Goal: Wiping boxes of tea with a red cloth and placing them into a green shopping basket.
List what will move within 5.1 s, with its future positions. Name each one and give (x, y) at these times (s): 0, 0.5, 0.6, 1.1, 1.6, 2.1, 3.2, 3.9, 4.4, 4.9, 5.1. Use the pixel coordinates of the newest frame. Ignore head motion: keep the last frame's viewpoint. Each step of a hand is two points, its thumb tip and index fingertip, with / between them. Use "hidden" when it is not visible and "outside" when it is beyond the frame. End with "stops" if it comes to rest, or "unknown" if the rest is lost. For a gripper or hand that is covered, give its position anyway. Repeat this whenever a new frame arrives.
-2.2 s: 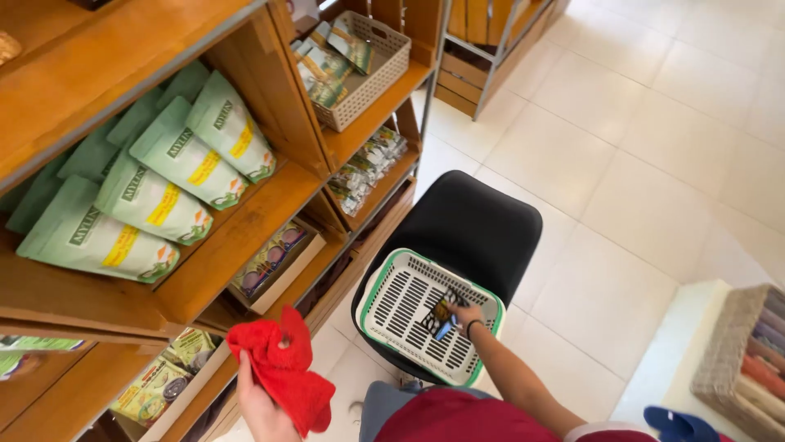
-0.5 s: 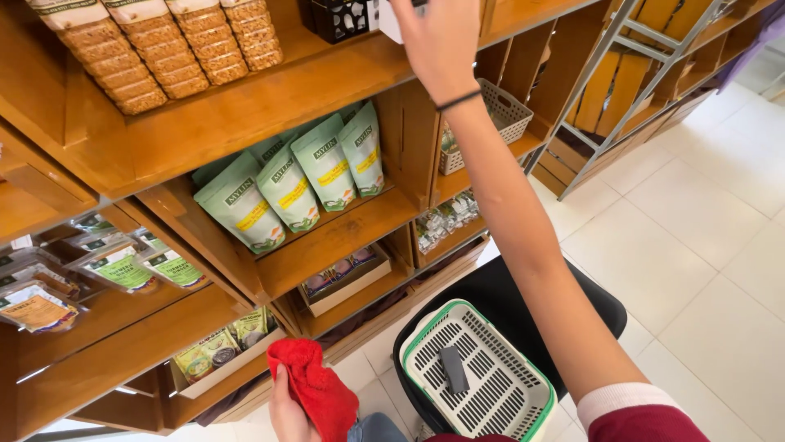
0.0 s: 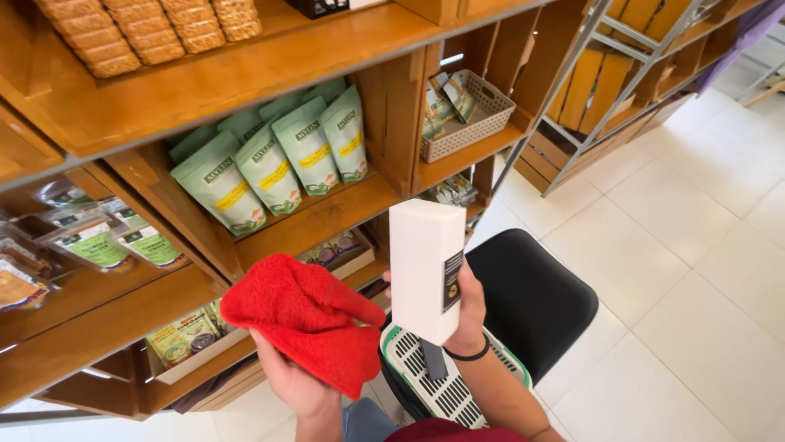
red cloth: (307, 319) (399, 358) (404, 362) (403, 373) (381, 328) (390, 329) (407, 354) (403, 349) (410, 340) (439, 308) (444, 322)
white oregano tea box: (427, 268) (405, 280) (406, 281) (408, 289) (419, 290) (425, 284) (436, 276) (440, 263) (449, 263) (478, 296) (483, 278)
left hand: (251, 333)/(276, 290) (369, 310)/(364, 276) (368, 305)/(368, 270) (369, 312)/(369, 276) (375, 321)/(376, 280) (376, 342)/(386, 294) (386, 285)/(416, 269) (389, 299)/(406, 283) (393, 311)/(406, 290) (441, 318)/(439, 288) (476, 342)/(469, 301)
right hand: (460, 274)/(426, 233) (468, 324)/(452, 252) (477, 320)/(455, 253) (478, 326)/(456, 261) (403, 348)/(452, 264) (406, 329)/(462, 259) (403, 320)/(466, 264) (415, 301)/(468, 249) (419, 295)/(480, 246) (481, 315)/(500, 272) (489, 306)/(512, 265)

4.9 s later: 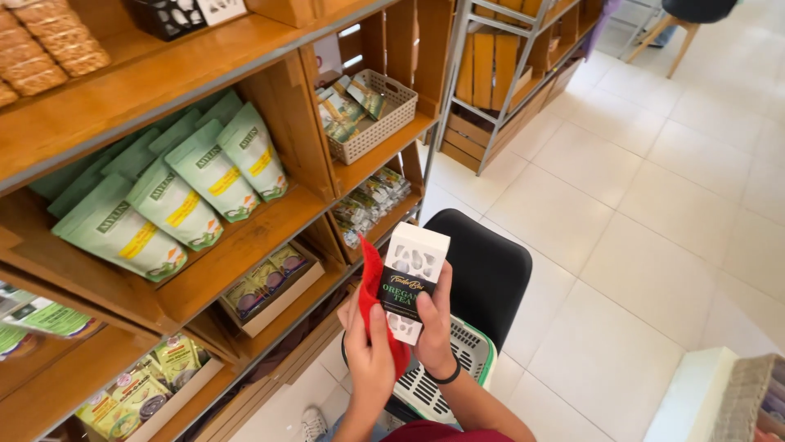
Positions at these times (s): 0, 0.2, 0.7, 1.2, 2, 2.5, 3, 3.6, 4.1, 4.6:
red cloth: (375, 301) (381, 313) (400, 346) (395, 379) (279, 393) (264, 400) (250, 407) (189, 391) (134, 418) (153, 394)
black tea box: (402, 354) (402, 354) (402, 354) (402, 354) (402, 354) (402, 354) (398, 357) (355, 360) stops
white oregano tea box: (408, 281) (410, 263) (421, 298) (409, 310) (455, 378) hidden hidden (396, 373) stops
left hand: (378, 310)/(373, 282) (415, 325)/(401, 287) (380, 268)/(400, 249) (378, 309)/(399, 308) (241, 374)/(249, 365) unknown
right hand: (414, 298)/(427, 254) (420, 288)/(438, 245) (428, 333)/(451, 285) (415, 335)/(428, 292) (450, 371)/(461, 348) unknown

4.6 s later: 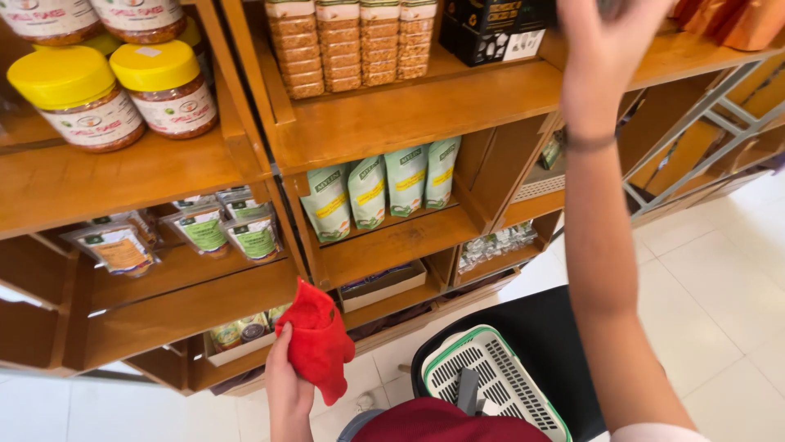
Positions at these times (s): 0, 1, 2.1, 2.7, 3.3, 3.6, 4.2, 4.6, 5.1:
red cloth: (318, 340) (580, 359) (576, 338) (543, 363) (544, 346) (542, 340) (539, 345) (541, 347) (539, 356)
black turmeric and ginger tea box: hidden (620, 340) (620, 335) (609, 349) (619, 357) (614, 355) (616, 343) (612, 338) (623, 321)
left hand: (281, 327)/(296, 315) (587, 418)/(600, 379) (589, 365)/(602, 314) (556, 312)/(577, 320) (540, 295)/(567, 310) (535, 293)/(560, 306) (536, 294)/(560, 307) (534, 302)/(557, 309) (541, 311)/(555, 325)
right hand: outside (632, 387)/(629, 341) (608, 367)/(644, 353) (569, 343)/(649, 333) (579, 351)/(625, 319) (579, 349)/(618, 319) (585, 343)/(610, 323) (587, 343)/(609, 321) (605, 334)/(626, 320)

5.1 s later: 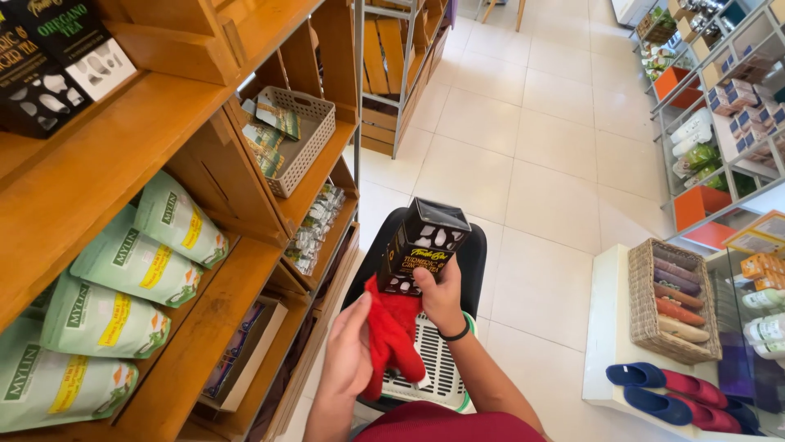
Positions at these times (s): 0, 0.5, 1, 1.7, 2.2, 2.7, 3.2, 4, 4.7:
red cloth: (390, 334) (373, 329) (365, 342) (321, 313) (309, 314) (380, 335) (385, 344) (374, 351) (340, 381)
black turmeric and ginger tea box: (422, 248) (404, 240) (372, 249) (377, 254) (349, 306) (412, 239) (417, 261) (524, 258) (496, 288)
left hand: (363, 297)/(383, 296) (334, 300)/(354, 286) (331, 307)/(352, 287) (298, 341)/(296, 302) (320, 329)/(297, 288) (372, 314)/(362, 280) (368, 307)/(385, 285) (350, 310)/(370, 296) (313, 345)/(331, 327)
right hand: (418, 271)/(425, 243) (413, 256)/(406, 229) (404, 261)/(390, 227) (414, 257)/(400, 219) (373, 311)/(362, 267) (440, 249)/(413, 228) (388, 300)/(435, 236) (480, 259)/(561, 270) (452, 296)/(532, 297)

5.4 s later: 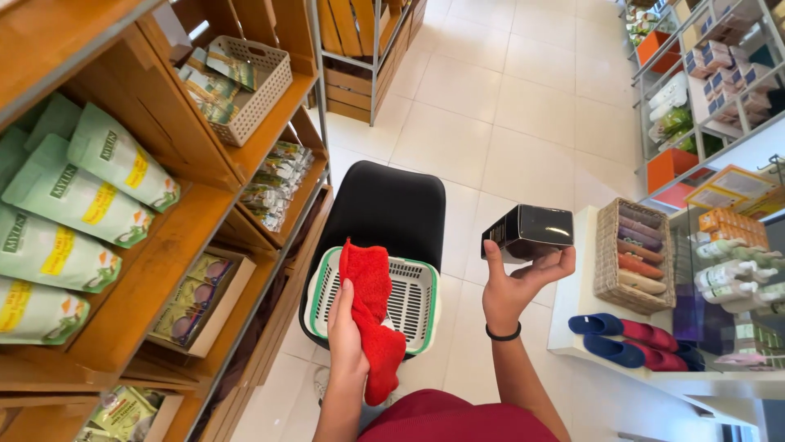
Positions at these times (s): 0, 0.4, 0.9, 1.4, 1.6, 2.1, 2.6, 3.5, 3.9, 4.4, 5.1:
red cloth: (372, 317) (385, 318) (341, 305) (314, 280) (308, 276) (277, 266) (252, 264) (244, 262) (255, 267) (295, 276) (343, 276)
black turmeric and ginger tea box: (527, 233) (532, 230) (485, 211) (449, 207) (429, 210) (378, 189) (319, 207) (301, 238) (294, 253) (324, 269) (365, 291)
left hand: (344, 283)/(360, 269) (352, 285)/(367, 271) (311, 272)/(331, 260) (289, 246)/(309, 236) (283, 238)/(305, 228) (245, 232)/(269, 219) (222, 238)/(245, 221) (222, 258)/(240, 230) (237, 257)/(254, 234) (285, 264)/(296, 239) (323, 279)/(338, 252)
right hand: (487, 242)/(565, 238) (491, 240)/(569, 235) (448, 224)/(517, 213) (416, 224)/(477, 208) (430, 226)/(459, 196) (403, 176)/(360, 154) (345, 185)/(293, 168) (322, 225)/(301, 224) (305, 249)/(305, 225) (337, 263)/(334, 237) (364, 301)/(372, 244)

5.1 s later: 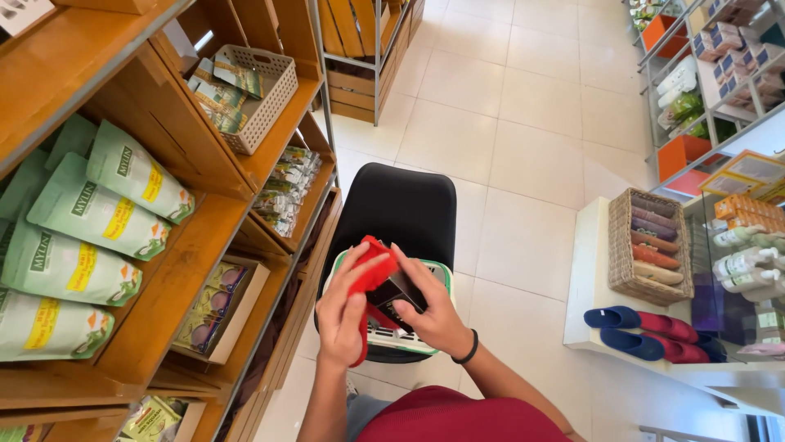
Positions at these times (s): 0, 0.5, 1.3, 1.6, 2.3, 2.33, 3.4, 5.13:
red cloth: (370, 280) (345, 287) (365, 295) (382, 312) (412, 351) (414, 353) (303, 431) (243, 379)
black turmeric and ginger tea box: (392, 295) (380, 307) (401, 303) (418, 279) (439, 306) (439, 307) (444, 288) (395, 324)
left hand: (352, 285)/(364, 256) (331, 301)/(357, 273) (331, 260)/(358, 247) (365, 268)/(389, 260) (410, 311)/(415, 288) (410, 313)/(415, 291) (282, 408)/(284, 410) (229, 371)/(233, 370)
right hand: (393, 305)/(397, 247) (390, 317)/(376, 262) (369, 312)/(406, 256) (388, 300)/(425, 241) (453, 348)/(437, 272) (450, 347)/(439, 277) (458, 287)/(457, 292) unknown

